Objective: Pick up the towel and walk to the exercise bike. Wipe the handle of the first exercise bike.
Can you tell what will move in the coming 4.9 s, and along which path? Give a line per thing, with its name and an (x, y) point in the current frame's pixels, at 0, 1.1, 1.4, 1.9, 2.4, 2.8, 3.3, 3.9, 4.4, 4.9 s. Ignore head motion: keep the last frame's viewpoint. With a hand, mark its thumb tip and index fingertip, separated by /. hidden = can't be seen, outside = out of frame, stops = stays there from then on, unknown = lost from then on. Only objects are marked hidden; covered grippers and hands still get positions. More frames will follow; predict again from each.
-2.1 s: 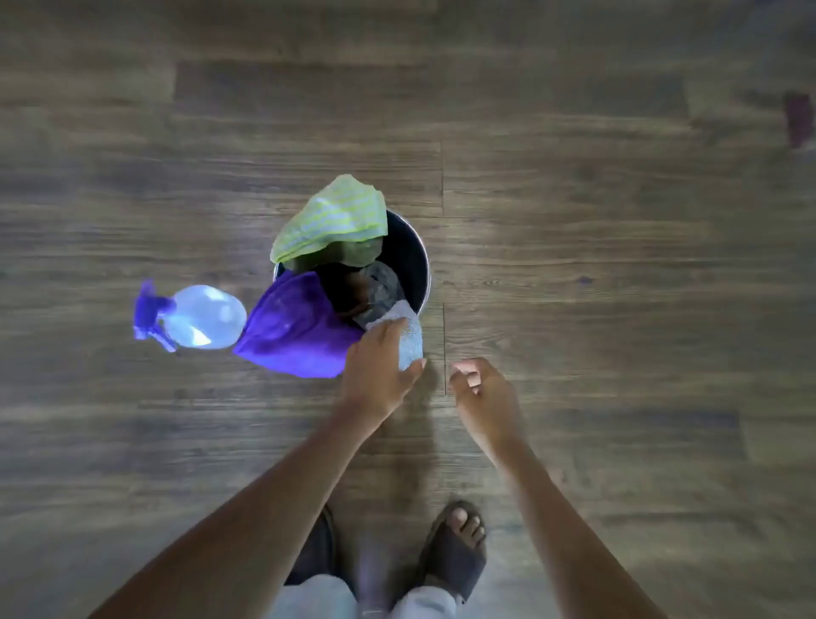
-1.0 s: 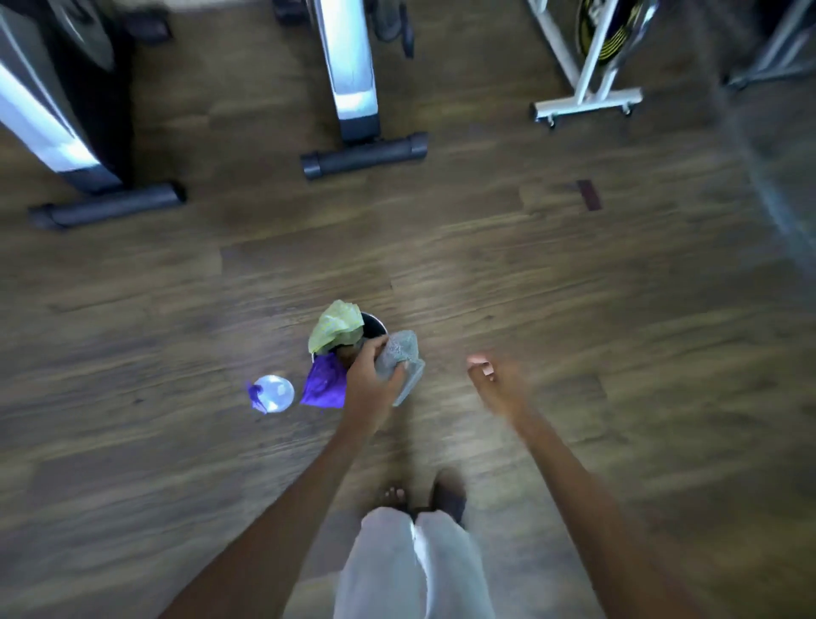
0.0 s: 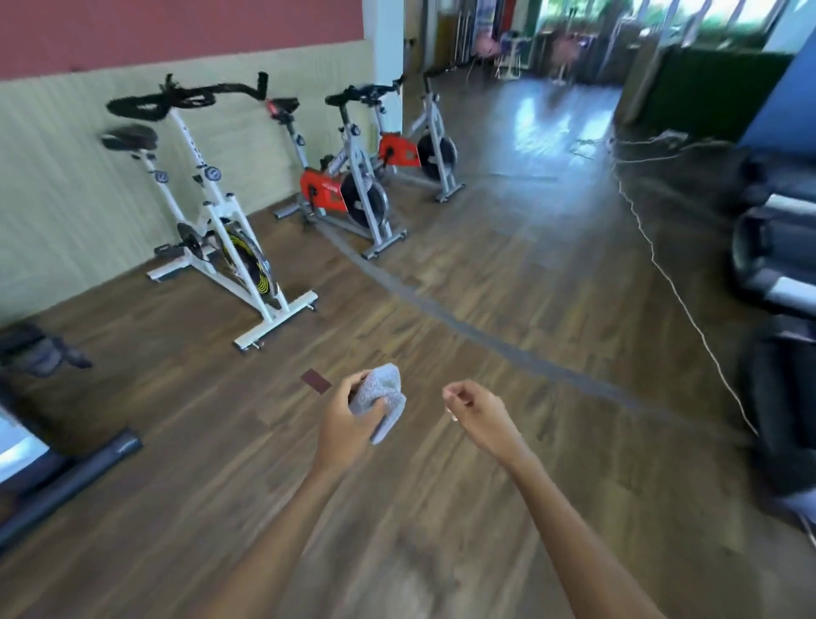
small gray towel: (381, 397) (563, 166) (571, 145) (543, 108) (518, 88) (499, 74) (487, 54) (481, 46) (479, 52) (477, 54)
left hand: (386, 403)/(379, 378) (566, 167)/(562, 158) (572, 148)/(570, 138) (545, 109)/(541, 103) (520, 89)/(516, 84) (500, 76)/(498, 69) (489, 52)/(483, 53) (484, 47)/(478, 44) (482, 50)/(476, 52) (477, 55)/(477, 53)
right hand: (446, 399)/(442, 400) (594, 177)/(592, 175) (604, 151)/(604, 149) (566, 113)/(566, 111) (536, 90)/(535, 88) (516, 74)/(515, 73) (500, 62)/(499, 60) (491, 56)/(490, 57) stops

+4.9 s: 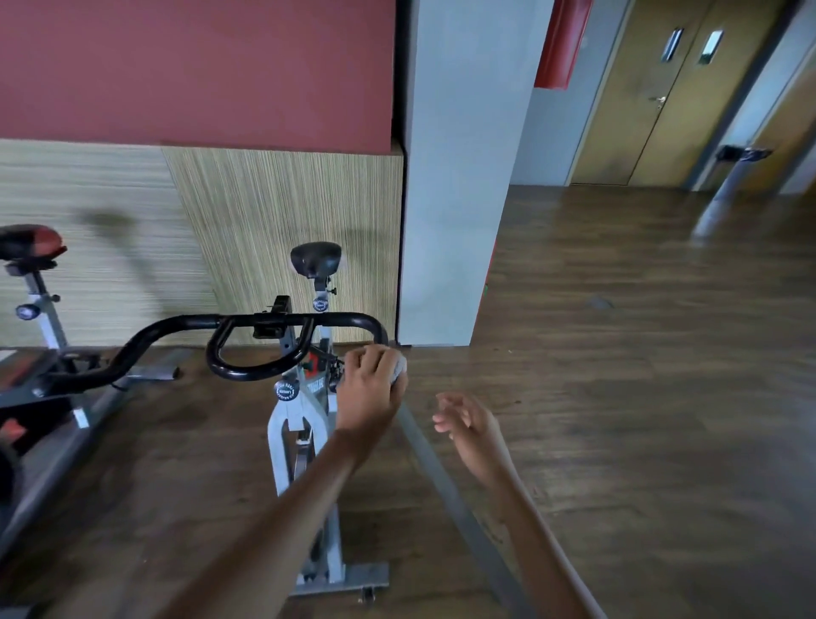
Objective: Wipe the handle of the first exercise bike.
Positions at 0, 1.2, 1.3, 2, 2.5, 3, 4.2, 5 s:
small gray towel: (396, 366) (382, 351) (380, 346) (380, 359) (376, 356) (377, 355) hidden hidden
left hand: (395, 373)/(397, 364) (396, 341)/(374, 355) (394, 338)/(371, 353) (383, 353)/(370, 357) (380, 349)/(367, 357) (384, 354)/(370, 354) (372, 349)/(366, 360) (377, 357)/(367, 363)
right hand: (438, 406)/(434, 402) (365, 344)/(361, 315) (363, 345)/(359, 313) (365, 348)/(357, 316) (357, 349)/(343, 316) (361, 344)/(339, 322) (372, 331)/(375, 351) (372, 330)/(368, 350)

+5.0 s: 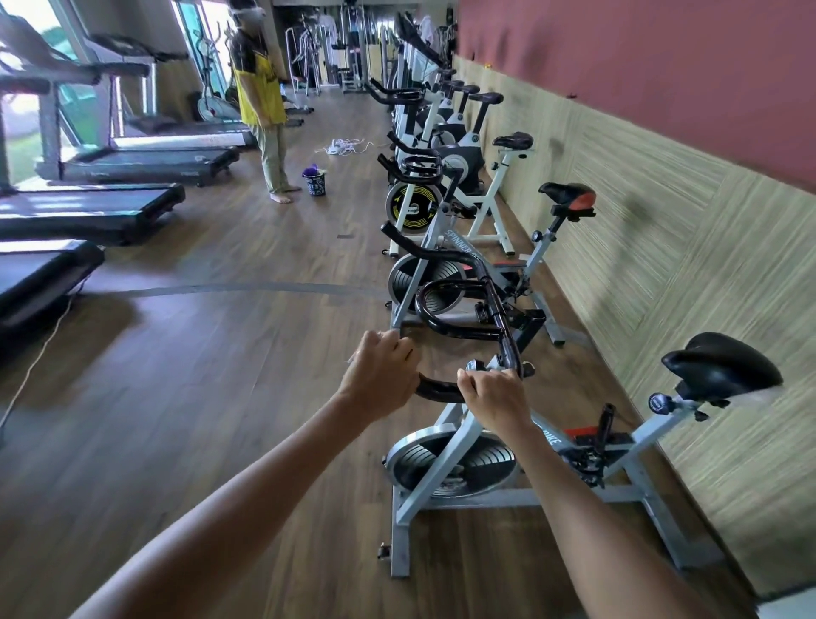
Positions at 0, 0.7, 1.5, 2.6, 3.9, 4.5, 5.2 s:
small gray towel: hidden (387, 333) (368, 347) (385, 377) (411, 378) (398, 393) (400, 401)
left hand: (411, 366)/(402, 357) (389, 343)/(382, 326) (407, 376)/(385, 345) (422, 389)/(390, 367) (432, 390)/(409, 353) (425, 403)/(379, 376) (412, 398)/(365, 386)
right hand: (464, 366)/(471, 390) (462, 364)/(466, 383) (469, 367)/(475, 392) (479, 387)/(480, 400) (475, 371)/(479, 395) (475, 384)/(480, 405) (475, 381)/(478, 404)

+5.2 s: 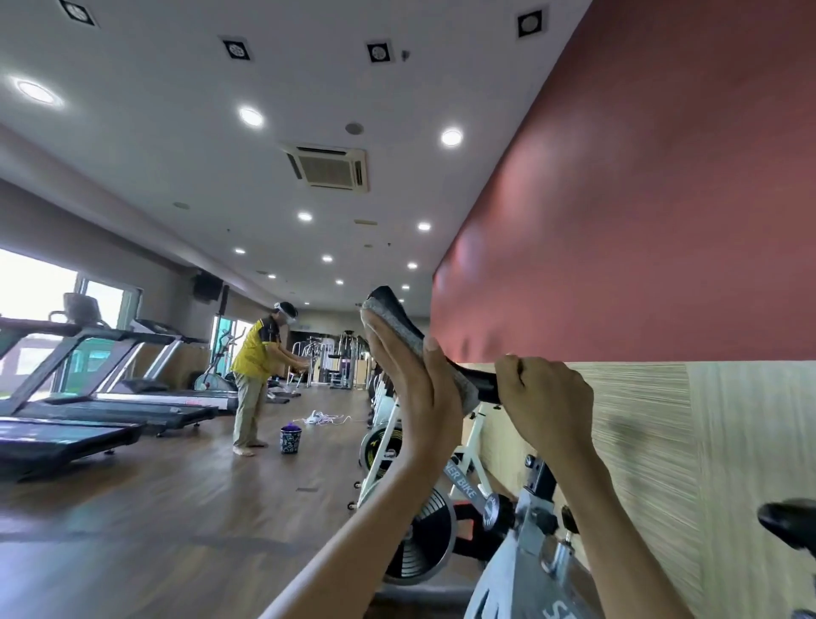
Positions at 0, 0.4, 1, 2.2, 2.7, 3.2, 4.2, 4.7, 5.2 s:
small gray towel: (411, 345) (395, 327) (429, 358) hidden hidden hidden (463, 373) (509, 380) (546, 372)
left hand: (430, 335)/(365, 305) (441, 345)/(390, 302) (465, 360)/(422, 338) (486, 382)/(444, 352) (480, 405)/(433, 368) (590, 399)/(519, 409) (424, 354)/(405, 348) (432, 358)/(412, 352) (503, 383)/(471, 395)
right hand: (513, 356)/(524, 404) (515, 348)/(525, 403) (511, 352)/(526, 404) (509, 353)/(525, 400) (510, 367)/(518, 409) (592, 332)/(563, 366) (459, 351)/(471, 386) (528, 377)/(510, 374) (545, 373)/(548, 372)

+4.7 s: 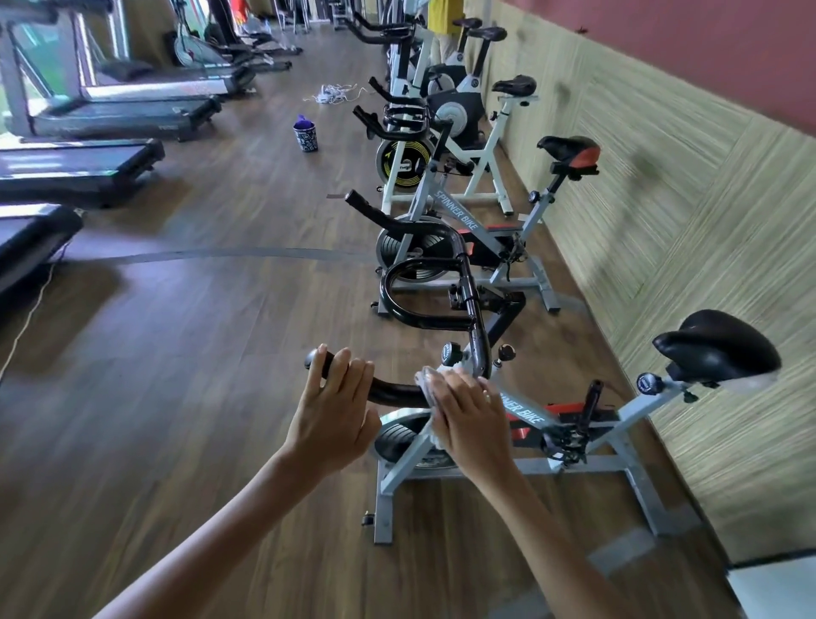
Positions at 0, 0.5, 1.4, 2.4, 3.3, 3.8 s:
small gray towel: (430, 393) (474, 352) (472, 343) (451, 404) (474, 399) (473, 381)
left hand: (365, 408)/(355, 374) (420, 409)/(406, 384) (417, 412)/(409, 379) (410, 416)/(408, 382) (405, 412)/(412, 374) (401, 405)/(400, 369)
right hand: (441, 399)/(437, 373) (467, 366)/(481, 340) (470, 355)/(482, 326) (455, 416)/(476, 371) (459, 406)/(512, 385) (504, 386)/(495, 354)

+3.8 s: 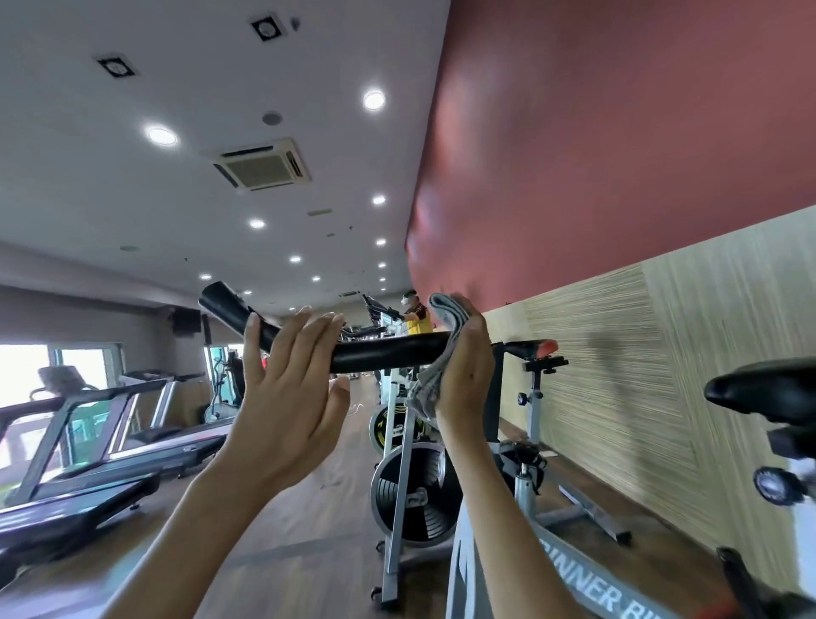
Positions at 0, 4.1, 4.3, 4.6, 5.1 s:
small gray towel: (440, 347) hidden (435, 342) (424, 340) (405, 335)

